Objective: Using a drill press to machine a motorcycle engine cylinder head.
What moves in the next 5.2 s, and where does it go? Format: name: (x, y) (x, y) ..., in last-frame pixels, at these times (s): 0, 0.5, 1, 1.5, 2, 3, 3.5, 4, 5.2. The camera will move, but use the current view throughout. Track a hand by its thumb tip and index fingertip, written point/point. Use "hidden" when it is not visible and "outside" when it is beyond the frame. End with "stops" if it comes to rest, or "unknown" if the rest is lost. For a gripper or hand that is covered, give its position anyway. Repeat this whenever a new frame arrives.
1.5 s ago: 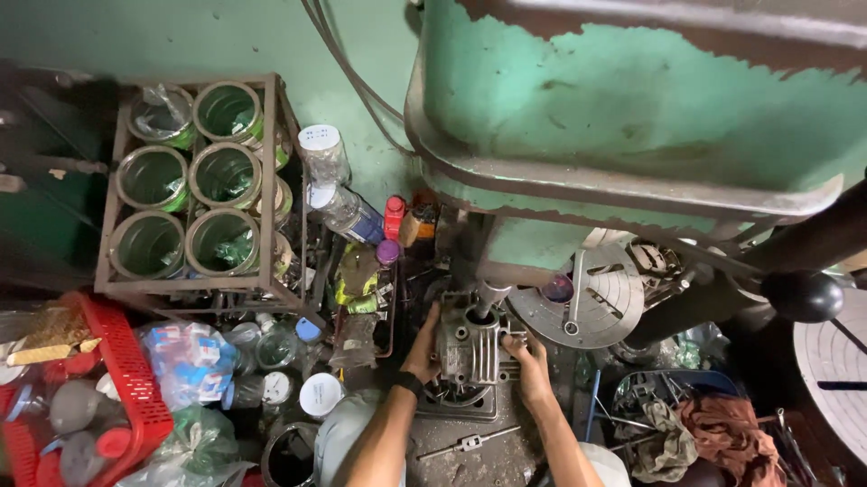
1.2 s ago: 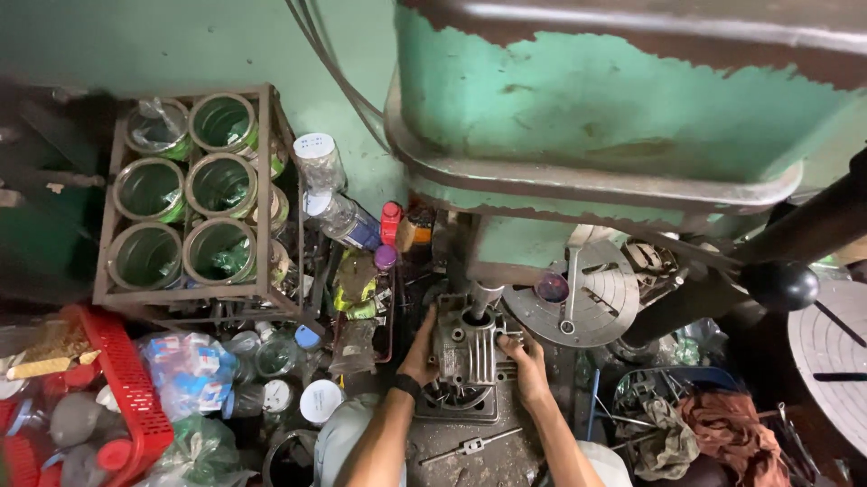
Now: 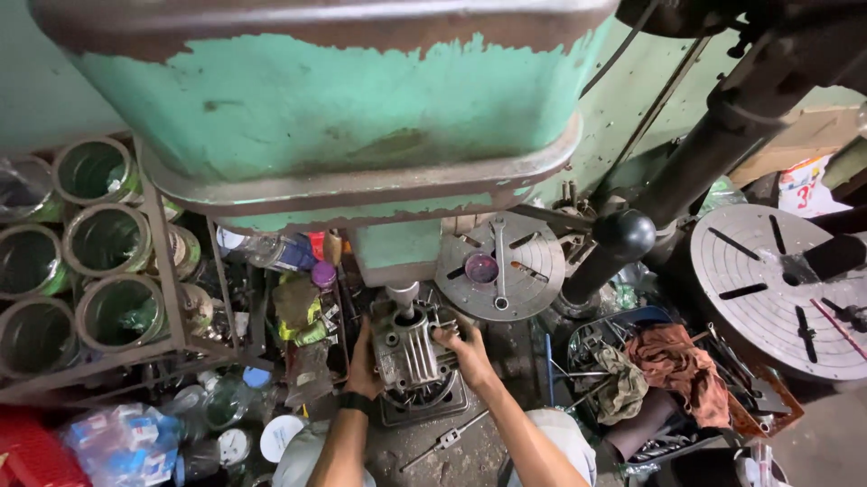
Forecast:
left hand: (366, 317)/(396, 313) (369, 317)/(399, 315) (369, 319)/(397, 314) (369, 318)/(399, 313) (371, 318)/(402, 315) (371, 316)/(402, 311) (371, 317)/(399, 312) (520, 352)/(510, 318) (482, 288)/(481, 282)
right hand: (437, 332)/(439, 313) (444, 331)/(447, 313) (439, 329)/(443, 312) (439, 327)/(440, 313) (442, 328)/(448, 314) (440, 330)/(445, 316) (440, 331)/(444, 314) (434, 341)/(436, 321) (442, 342)/(439, 344)

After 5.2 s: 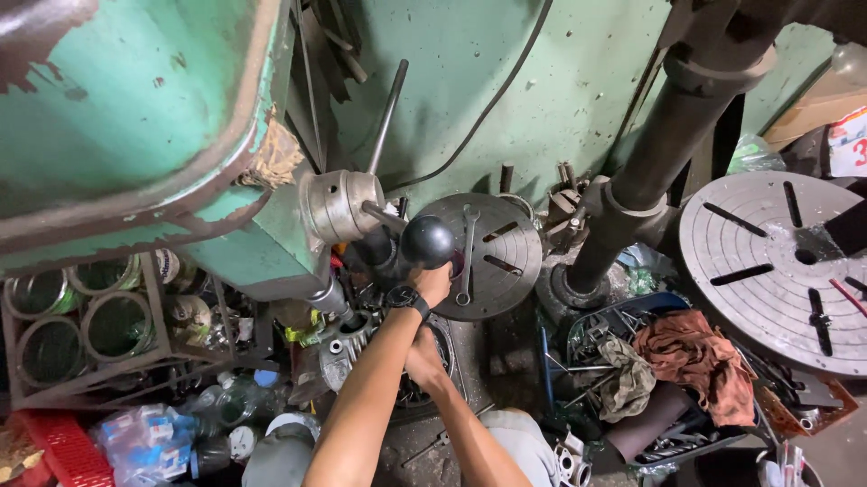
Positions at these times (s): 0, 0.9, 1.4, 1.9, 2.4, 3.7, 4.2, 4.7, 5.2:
finned metal cylinder head: (352, 354) (366, 342) stops
left hand: (447, 281)/(446, 275) (305, 337)/(362, 323) (322, 315)/(347, 310) (316, 320)/(358, 316) stops
right hand: (389, 338)/(391, 340) (397, 330)/(399, 318) stops

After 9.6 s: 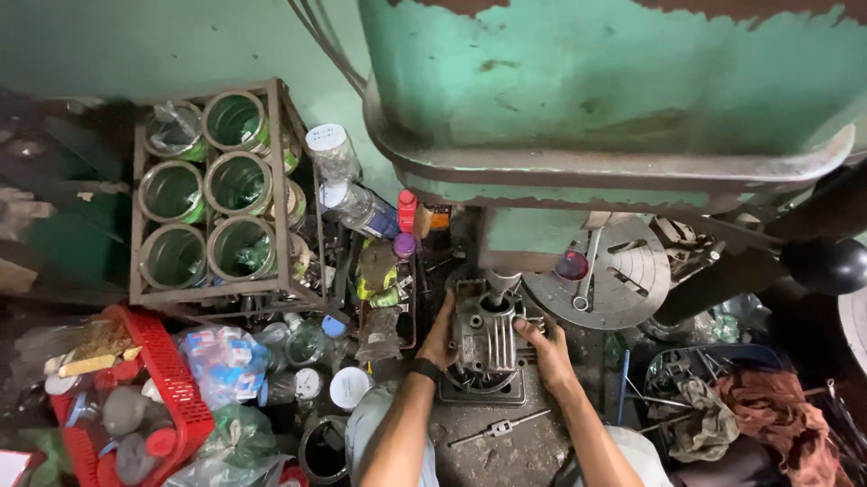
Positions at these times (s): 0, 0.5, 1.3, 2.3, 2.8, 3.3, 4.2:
silver combination wrench: (589, 266) (589, 266) (589, 266) (589, 266) (589, 266) (596, 265) (629, 302)
left hand: (449, 291)/(479, 293) (447, 290)/(475, 293) (447, 299)/(473, 302) (441, 292)/(457, 284) (442, 298)/(468, 299) stops
right hand: (521, 324)/(521, 314) (519, 324)/(521, 318) (524, 331)/(526, 315) (518, 329)/(524, 305) (541, 315)/(538, 313) (577, 303)/(606, 294) (537, 332)/(551, 301)

